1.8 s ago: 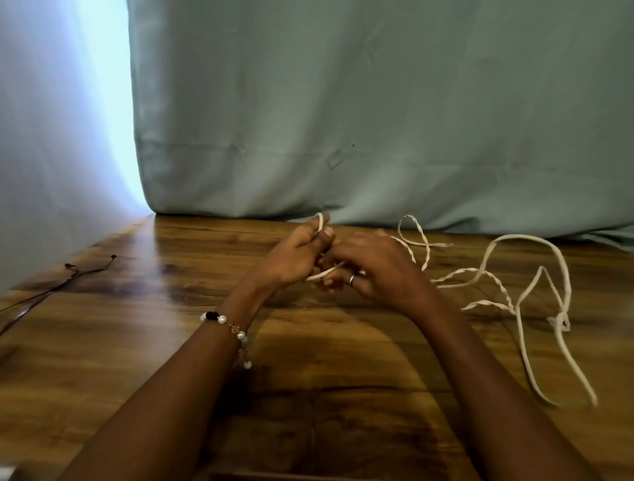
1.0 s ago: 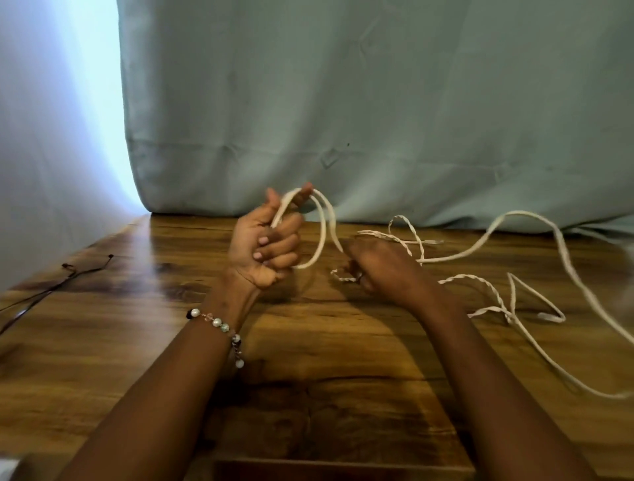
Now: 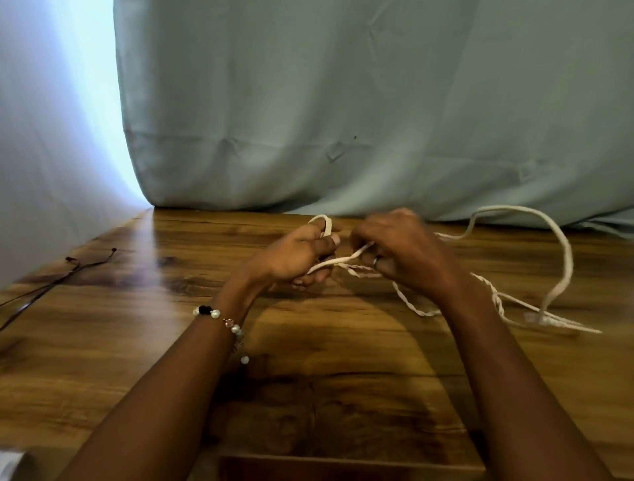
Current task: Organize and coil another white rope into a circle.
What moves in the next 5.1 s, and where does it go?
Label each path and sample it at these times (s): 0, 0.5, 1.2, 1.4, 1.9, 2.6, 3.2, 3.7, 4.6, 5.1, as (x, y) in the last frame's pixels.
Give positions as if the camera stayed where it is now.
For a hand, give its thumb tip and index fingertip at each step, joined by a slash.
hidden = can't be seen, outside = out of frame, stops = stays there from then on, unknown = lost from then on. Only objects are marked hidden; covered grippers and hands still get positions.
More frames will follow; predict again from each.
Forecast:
smooth white rope (cable with plugs): (485, 209) (374, 209) (389, 250) (307, 255) (349, 255) (353, 235) (361, 230) (311, 192) (332, 213) (344, 221)
left hand: (334, 237)/(341, 250) (333, 208)/(349, 234) (275, 175)/(285, 185) (300, 187)/(320, 188) (338, 233)/(345, 215) (348, 240)/(328, 261) (335, 205)/(328, 227) (254, 175)/(264, 190) (340, 226)/(344, 227) (347, 224)/(341, 241)
right hand: (364, 258)/(351, 242) (400, 216)/(391, 185) (317, 265)/(312, 254) (331, 258)/(313, 240) (412, 218)/(398, 207) (338, 268)/(330, 206) (355, 244)/(351, 203) (404, 220)/(375, 179) (335, 252)/(344, 234) (430, 202)/(440, 195)

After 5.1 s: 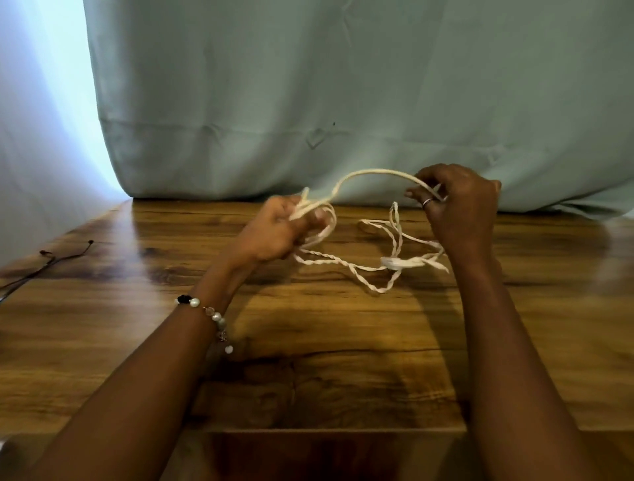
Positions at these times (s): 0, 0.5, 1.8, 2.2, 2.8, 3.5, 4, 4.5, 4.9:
smooth white rope (cable with plugs): (322, 206) (310, 205) (278, 184) (299, 204) (303, 218) (307, 234) (331, 247) (345, 259) (341, 260)
left hand: (324, 209)/(318, 225) (269, 160)/(276, 194) (284, 180)/(290, 198) (276, 181)/(284, 198) (304, 180)/(330, 192) (314, 194)/(334, 201) (341, 206)/(365, 226) (333, 193)/(349, 213) (327, 193)/(326, 231)
right hand: (405, 186)/(414, 179) (432, 184)/(442, 200) (286, 257)/(278, 258) (351, 191)/(363, 188) (328, 208)/(332, 202) (315, 221)/(321, 174) (355, 192)/(369, 186) (335, 200)/(351, 191) (339, 198)/(330, 204)

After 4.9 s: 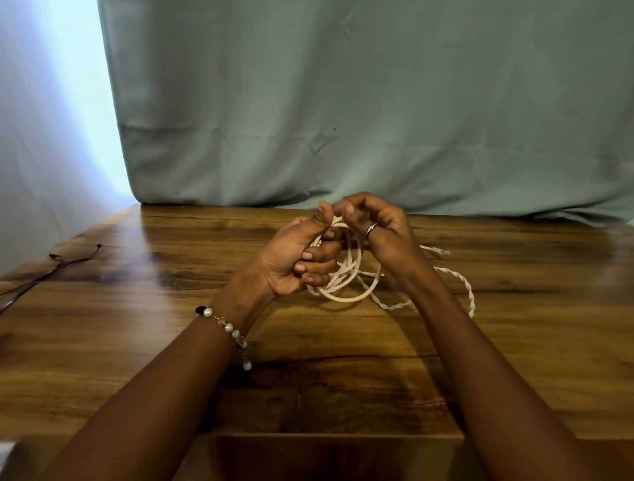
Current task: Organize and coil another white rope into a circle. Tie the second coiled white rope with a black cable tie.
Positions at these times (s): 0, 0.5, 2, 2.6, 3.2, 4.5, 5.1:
smooth white rope (cable with plugs): (347, 266) (346, 269) (322, 262) (294, 280) (197, 285) (175, 279) (218, 260)
black cable tie: (34, 280) (34, 280) (34, 280) (34, 280) (34, 280) (108, 212) (231, 203)
left hand: (334, 201)/(333, 237) (337, 205)/(348, 230) (299, 198)/(300, 222) (259, 200)/(266, 236) (138, 206)/(172, 235) (87, 222)/(82, 236) (221, 202)/(217, 210)
right hand: (345, 205)/(336, 211) (364, 199)/(356, 208) (338, 221)/(332, 202) (298, 233)/(290, 214) (198, 229)/(188, 247) (191, 243)/(178, 256) (228, 221)/(214, 235)

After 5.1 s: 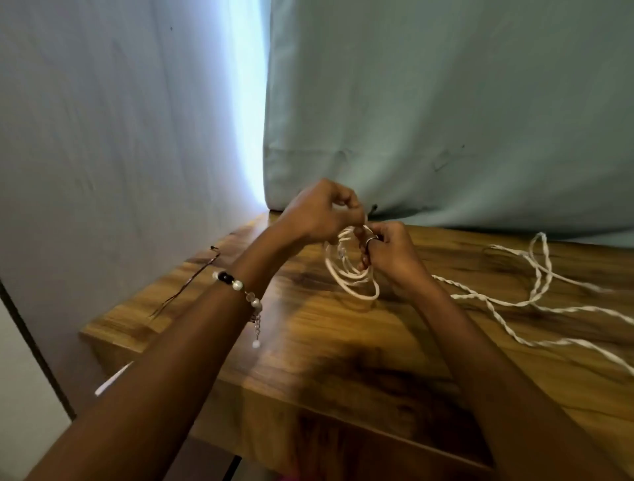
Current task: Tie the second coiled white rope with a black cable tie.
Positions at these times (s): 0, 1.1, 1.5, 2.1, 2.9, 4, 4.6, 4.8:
smooth white rope (cable with plugs): (349, 266) (387, 266) (395, 276) (390, 270) (384, 276) (380, 270) stops
black cable tie: (368, 216) hidden hidden (352, 222) (346, 228) (354, 272) stops
left hand: (362, 215)/(359, 222) (375, 240)/(364, 237) (381, 246)/(370, 250) (356, 218)/(358, 227) (349, 214)/(360, 211) (359, 227)/(362, 241) stops
right hand: (360, 232)/(350, 243) (390, 221)/(376, 224) (391, 231)/(382, 238) (393, 232)/(388, 235) (372, 242)/(367, 247) (368, 240)/(366, 219) stops

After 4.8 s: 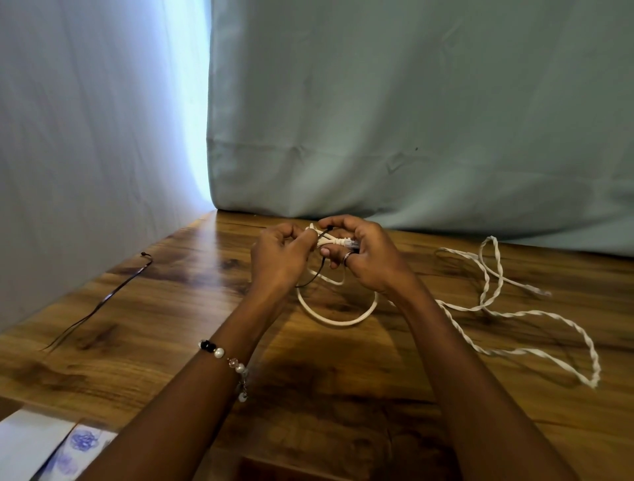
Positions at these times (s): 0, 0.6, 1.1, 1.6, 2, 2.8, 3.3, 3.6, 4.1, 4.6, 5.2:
smooth white rope (cable with plugs): (334, 282) (334, 284) (335, 283) (332, 284) (333, 285) (333, 283) (336, 284) (335, 284) (336, 283) (281, 243) (297, 270)
black cable tie: (302, 286) (304, 288) (303, 293) (300, 296) (305, 294) (318, 265) (299, 312) (299, 317) (295, 315) (278, 290) (289, 264)
left hand: (310, 232)/(313, 247) (320, 228)/(316, 238) (317, 232)/(317, 253) (312, 233)/(316, 253) (312, 227)/(317, 250) (324, 224)/(328, 236) (317, 224)/(314, 230) (313, 222)/(311, 226) (320, 223)/(325, 235) (242, 220)/(258, 233) (263, 225)/(280, 241)
right hand: (320, 250)/(317, 225) (319, 256)/(314, 232) (322, 255)/(319, 230) (315, 260)/(309, 230) (319, 255)/(311, 225) (327, 243)/(314, 228) (321, 233)/(316, 223) (321, 231)/(319, 220) (329, 228)/(323, 228) (321, 279)/(324, 283) (308, 231)/(301, 259)

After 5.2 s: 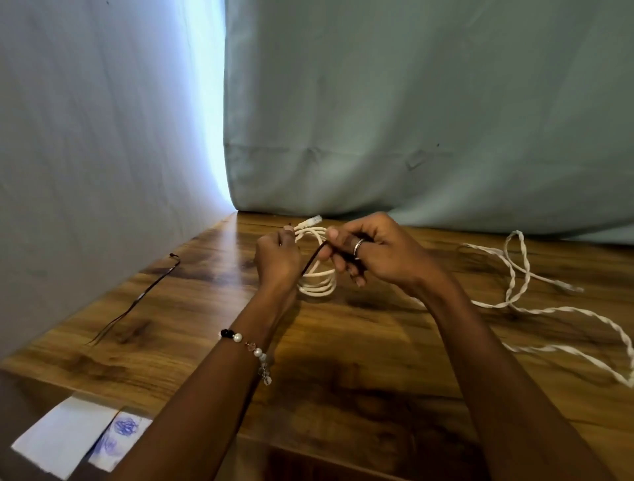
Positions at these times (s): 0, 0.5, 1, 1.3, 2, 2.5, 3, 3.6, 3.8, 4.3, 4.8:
smooth white rope (cable with plugs): (317, 268) (333, 268) (326, 277) (324, 275) (336, 249) (324, 244) (326, 243) (326, 247) (355, 275) (366, 284) (362, 288)
black cable tie: (309, 262) (331, 265) (339, 282) (322, 250) (340, 285) (322, 258) (323, 257) (334, 290) (331, 308) (343, 309) (337, 303)
left hand: (284, 224)/(300, 240) (294, 226)/(308, 244) (298, 222)/(310, 240) (293, 223)/(302, 235) (314, 220)/(313, 226) (297, 226)/(314, 240) (306, 225)/(318, 228) (307, 227)/(319, 237) (330, 227)/(342, 239) (335, 226)/(339, 234) (322, 223)/(329, 232)
right hand: (328, 229)/(322, 256) (340, 219)/(340, 222) (322, 258)/(327, 244) (324, 256)/(326, 260) (335, 253)/(342, 267) (330, 238)/(328, 249) (332, 247)/(333, 242) (325, 249)/(327, 261) (363, 198)/(369, 222) (345, 276)/(343, 253) (344, 258)/(343, 254)

